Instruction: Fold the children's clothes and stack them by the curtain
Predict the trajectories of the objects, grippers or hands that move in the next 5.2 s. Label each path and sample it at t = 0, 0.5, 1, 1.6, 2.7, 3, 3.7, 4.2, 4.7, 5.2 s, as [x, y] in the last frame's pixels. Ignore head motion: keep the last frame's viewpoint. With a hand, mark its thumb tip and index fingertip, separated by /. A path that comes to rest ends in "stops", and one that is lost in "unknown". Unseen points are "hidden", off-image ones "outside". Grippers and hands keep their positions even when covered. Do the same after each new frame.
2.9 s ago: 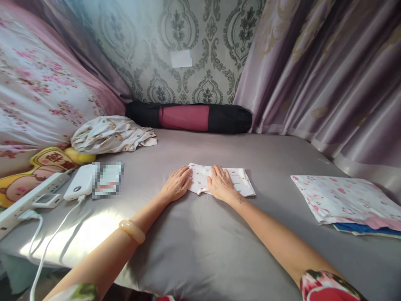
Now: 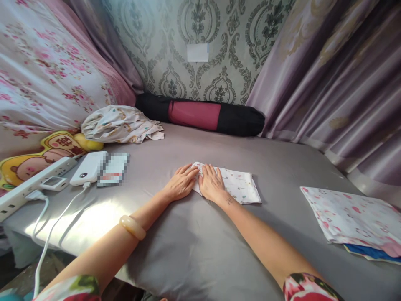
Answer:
left hand: [194, 179]/[201, 172] [198, 184]/[203, 175] [198, 184]/[202, 175] [198, 184]/[202, 175] [198, 184]/[202, 175] [198, 185]/[202, 175] [199, 183]/[201, 175] [197, 169]/[190, 172] [204, 173]/[191, 174] [208, 174]/[199, 172]
right hand: [200, 176]/[202, 166] [210, 176]/[211, 167] [213, 177]/[215, 167] [220, 178]/[222, 169] [229, 181]/[233, 172] [235, 182]/[239, 172] [244, 178]/[242, 172] [256, 183]/[254, 185] [248, 184]/[255, 188] [251, 185]/[253, 188]

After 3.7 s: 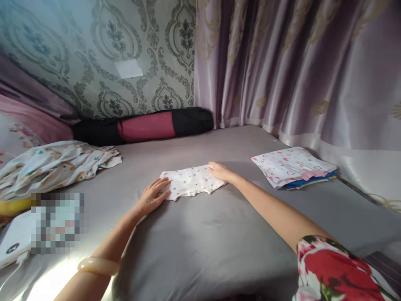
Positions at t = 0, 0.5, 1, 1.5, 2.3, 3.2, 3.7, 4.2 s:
small white dotted garment: [192, 181] [189, 182] [190, 182] [190, 182] [252, 165] [302, 162] [297, 164] [295, 164]
left hand: [170, 190]/[171, 182] [163, 177]/[158, 183] [171, 179]/[159, 185] [174, 178]/[166, 180] [237, 161]/[230, 163] [286, 160]/[275, 164] [280, 167]/[271, 167] [280, 159]/[272, 163]
right hand: [209, 168]/[207, 163] [219, 168]/[218, 171] [213, 172]/[218, 173] [215, 171]/[217, 173] [278, 152]/[277, 155] [331, 152]/[327, 153] [326, 154]/[323, 149] [325, 149]/[322, 148]

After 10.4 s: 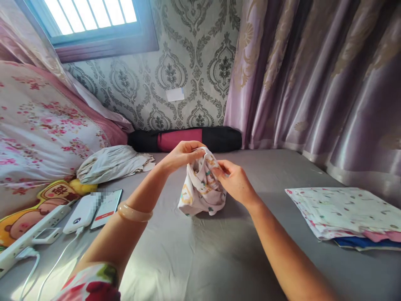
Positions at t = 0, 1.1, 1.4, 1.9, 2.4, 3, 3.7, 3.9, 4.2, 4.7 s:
white lion-print long-sleeved shirt: [202, 186] [244, 187] [241, 188] [215, 194] [221, 213] [223, 216] [221, 209] [221, 210] [221, 211] [216, 205]
left hand: [206, 153]/[207, 154] [233, 201]/[233, 197] [213, 197]/[218, 194] [160, 172]/[160, 172] [186, 195]/[190, 194] [204, 205]/[204, 205] [203, 185]/[202, 194] unknown
right hand: [213, 168]/[211, 163] [259, 160]/[262, 162] [258, 159]/[262, 161] [245, 167]/[247, 170] [238, 190]/[241, 194] [235, 193]/[237, 197] [242, 183]/[238, 188] [241, 183]/[237, 187] [238, 185]/[235, 186] [237, 180]/[235, 179]

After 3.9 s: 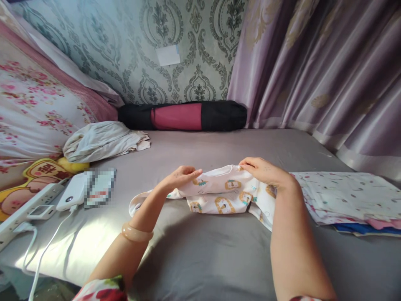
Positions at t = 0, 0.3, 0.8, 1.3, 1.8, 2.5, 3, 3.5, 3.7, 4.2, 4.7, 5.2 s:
white lion-print long-sleeved shirt: [218, 191] [218, 193] [213, 187] [200, 156] [206, 138] [214, 133] [206, 144] [206, 200] [207, 198] [207, 192] [205, 179] [205, 179]
right hand: [242, 166]/[237, 170] [239, 168]/[234, 168] [238, 163]/[235, 162] [245, 121]/[237, 119] [247, 96]/[244, 101] [254, 91]/[251, 97] [269, 97]/[265, 103] [234, 146]/[237, 148] [232, 158]/[231, 160] [227, 156]/[227, 157] [225, 148]/[226, 148] [215, 146]/[217, 147]

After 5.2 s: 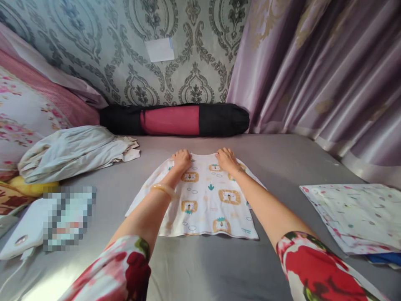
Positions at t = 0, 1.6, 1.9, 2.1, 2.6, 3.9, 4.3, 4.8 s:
white lion-print long-sleeved shirt: [207, 194] [201, 190] [200, 190] [200, 190] [204, 193] stops
left hand: [190, 155]/[188, 155] [239, 170]/[237, 162] [239, 170]/[237, 161] [239, 170]/[234, 160] [237, 173]/[235, 161] [194, 197]/[199, 188] [138, 195]/[135, 195] [138, 191]/[130, 194]
right hand: [216, 155]/[217, 155] [285, 162]/[289, 158] [280, 163]/[283, 158] [289, 167]/[286, 162] [234, 163]/[232, 159] [210, 167]/[213, 157] [209, 164]/[210, 156] [183, 162]/[178, 158]

